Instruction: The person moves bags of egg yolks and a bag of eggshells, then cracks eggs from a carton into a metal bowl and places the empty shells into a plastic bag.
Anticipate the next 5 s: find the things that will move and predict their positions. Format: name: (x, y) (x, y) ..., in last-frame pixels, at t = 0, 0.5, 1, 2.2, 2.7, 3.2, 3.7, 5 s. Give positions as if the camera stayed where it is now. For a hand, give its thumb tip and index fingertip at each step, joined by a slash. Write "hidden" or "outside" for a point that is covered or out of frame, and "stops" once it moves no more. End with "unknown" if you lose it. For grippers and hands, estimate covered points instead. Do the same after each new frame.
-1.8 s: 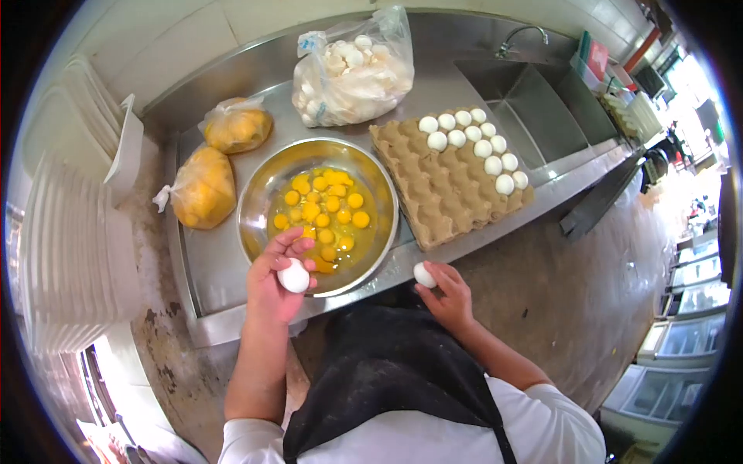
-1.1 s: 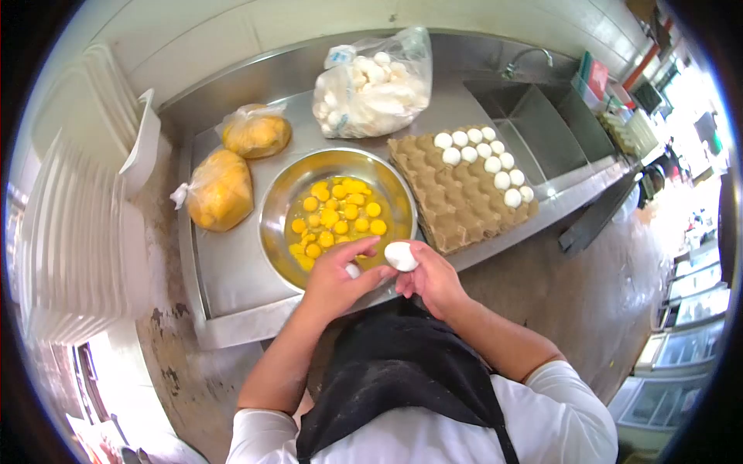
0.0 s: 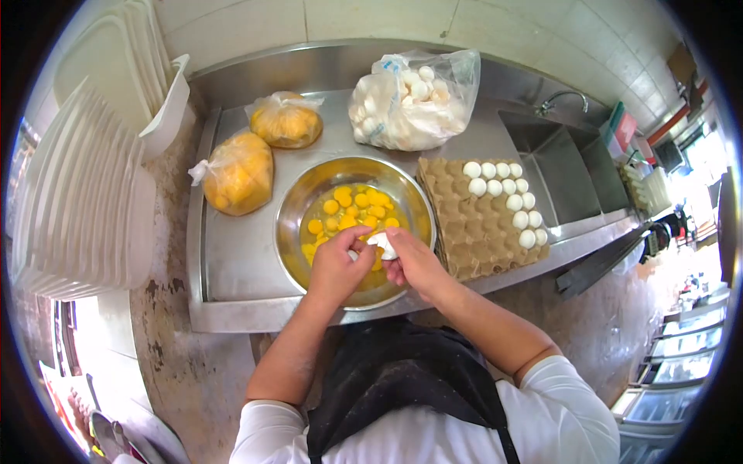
white egg: (383, 245) (386, 234) (386, 228) (401, 227) (401, 235) hidden hidden hidden
white egg: (353, 255) (354, 243) (356, 236) (345, 237) (357, 252) (328, 291) (375, 291) (413, 269)
left hand: (368, 247)/(366, 232) (374, 234)/(376, 224) (373, 230)/(376, 216) (365, 233)/(368, 212) (372, 233)/(375, 206) (331, 257)/(335, 246) (341, 253)/(381, 255) (404, 282)/(404, 250)
right hand: (393, 228)/(380, 246) (398, 217)/(381, 230) (396, 215)/(383, 224) (413, 208)/(395, 219) (410, 217)/(389, 231) (463, 78)/(437, 95) (385, 316)/(379, 278) (430, 259)/(405, 257)

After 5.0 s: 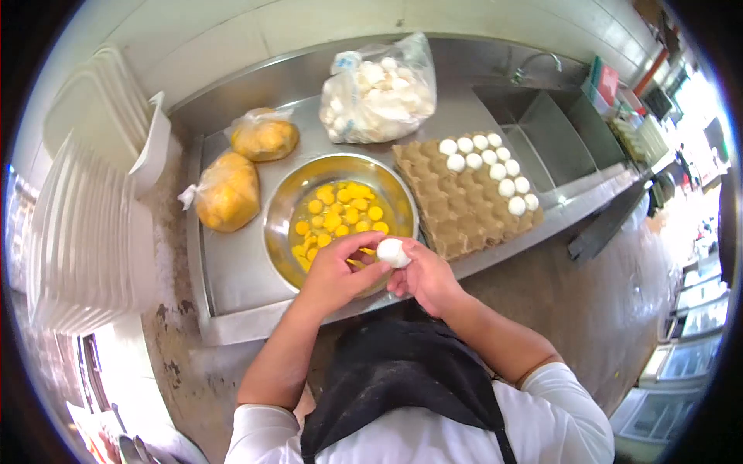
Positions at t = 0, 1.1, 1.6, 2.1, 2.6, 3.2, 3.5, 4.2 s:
white egg: (394, 252) (371, 219) (401, 111) hidden hidden hidden hidden hidden
white egg: (474, 161) (474, 161) (474, 161) (474, 161) (484, 150) (468, 227) (439, 281) (393, 261)
white egg: (455, 162) (455, 162) (455, 162) (455, 162) (460, 162) (403, 232) (351, 297) (354, 264)
left hand: (383, 266)/(380, 234) (328, 233)/(319, 214) (367, 247)/(340, 214) (364, 245)/(350, 221) (464, 169)/(458, 157) (391, 232)/(406, 211) (348, 275)/(363, 267) (383, 269)/(378, 240)
right hand: (408, 240)/(385, 242) (375, 212)/(373, 207) (404, 91)/(388, 101) (485, 123)/(480, 111) (488, 154)/(486, 143) (472, 232)/(468, 216) (436, 292)/(442, 270) (409, 245)/(388, 246)

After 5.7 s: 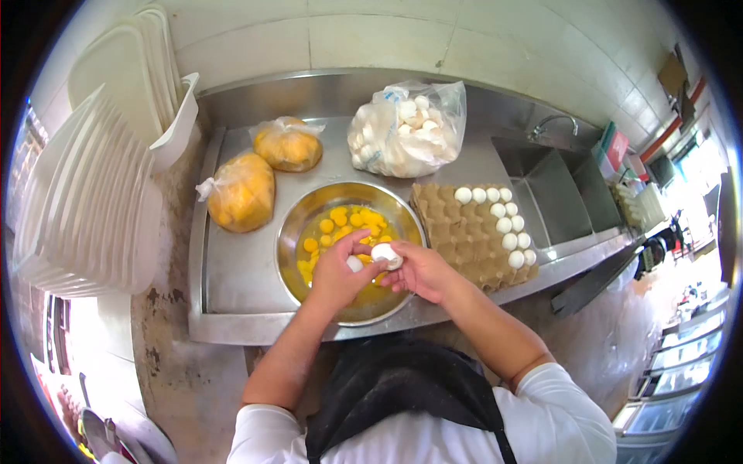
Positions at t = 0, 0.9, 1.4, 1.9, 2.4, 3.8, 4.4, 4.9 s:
white egg: (354, 263) (379, 281) (433, 322) (431, 309) (394, 256) (379, 209) (397, 194) hidden
left hand: (377, 264)/(366, 236) (348, 244)/(379, 242) (310, 235)/(342, 231) (379, 291)/(378, 266) (393, 267)/(390, 245) (373, 217)/(361, 187) (388, 194)/(385, 172) (266, 293)/(272, 290)
right hand: (396, 239)/(377, 250) (383, 300)/(378, 268) (429, 332)/(439, 312) (438, 315)/(437, 296) (412, 240)/(389, 249) (383, 194)/(372, 211) (406, 180)/(382, 195) (416, 163)/(404, 168)

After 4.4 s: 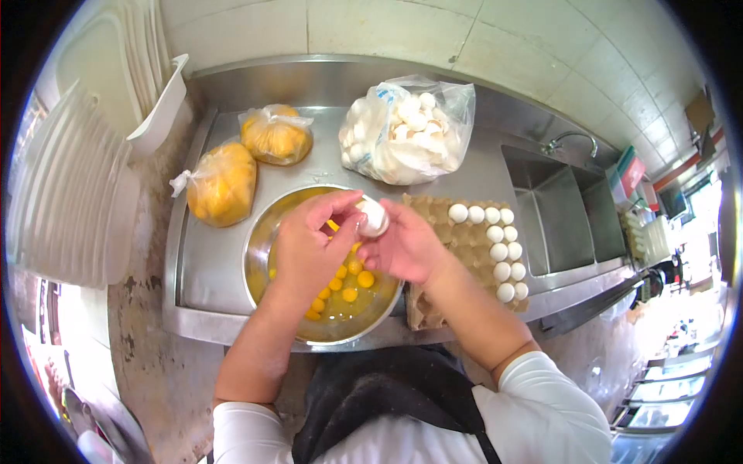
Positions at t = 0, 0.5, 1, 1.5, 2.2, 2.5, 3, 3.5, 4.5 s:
white egg: (476, 215) (476, 215) (476, 215) (476, 215) (476, 215) (476, 215) (476, 215) (475, 215) (421, 324)
white egg: (459, 212) (459, 212) (459, 212) (459, 212) (459, 212) (459, 212) (459, 212) (459, 212) (298, 279)
left hand: (356, 220)/(356, 194) (222, 309)/(227, 308) (286, 373)/(286, 368) (286, 367)/(285, 357) (287, 371)/(287, 360) (291, 369)/(289, 357) (311, 377)/(317, 364) (444, 250)/(444, 228) (292, 268)/(302, 254)
right hand: (385, 200)/(353, 217) (400, 179)/(389, 181) (357, 301)/(351, 297) (353, 302)/(350, 299) (352, 280)/(340, 276) (351, 304)/(342, 302) (377, 299)/(369, 290) (489, 218)/(485, 207) (426, 336)/(429, 310)

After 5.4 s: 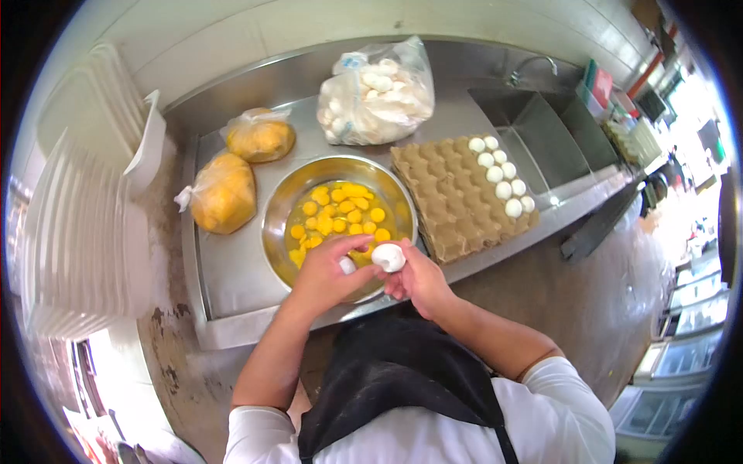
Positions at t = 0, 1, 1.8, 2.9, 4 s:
white egg: (388, 258) (362, 228) (391, 99) hidden hidden
white egg: (346, 264) (333, 237) (319, 256) (437, 283) (361, 227)
left hand: (374, 268)/(369, 239) (353, 233)/(349, 219) (328, 232)/(308, 216) (282, 230)/(323, 225) (347, 238)/(350, 211)
right hand: (405, 240)/(380, 248) (369, 206)/(360, 223) (398, 81)/(383, 91) (431, 294)/(437, 270) (369, 218)/(352, 218)

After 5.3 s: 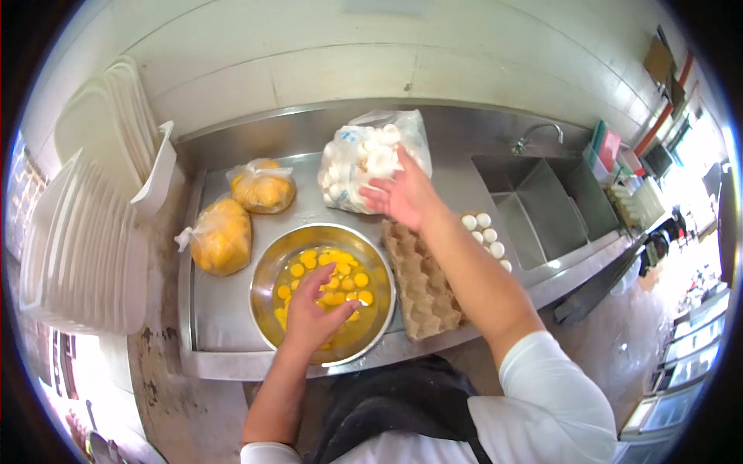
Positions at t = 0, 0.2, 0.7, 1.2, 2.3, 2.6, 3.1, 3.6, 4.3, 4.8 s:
white egg: (505, 266) (505, 266) (505, 266) (514, 283) (413, 353) (401, 362) (390, 353) (349, 337) (331, 312) (326, 300)
white egg: (495, 289) (495, 289) (495, 289) hidden (297, 348) (295, 348) (326, 352) (328, 343) (310, 318) (299, 311)
left hand: (355, 304)/(334, 266) (366, 304)/(348, 269) (478, 269)/(472, 254) (500, 296)/(501, 284) (294, 319)/(308, 315) (296, 320)/(307, 313) (351, 359)/(351, 333) (349, 347)/(344, 326) (327, 318)/(325, 302) (318, 311)/(314, 292)
right hand: (398, 153)/(380, 168) (397, 179)/(389, 180) (498, 231)/(494, 223) (516, 297)/(512, 278) (406, 363)/(414, 346) (396, 371)/(402, 354) (400, 352)/(390, 339) (364, 324)/(349, 324) (335, 297)/(331, 311) (325, 297)/(330, 287)

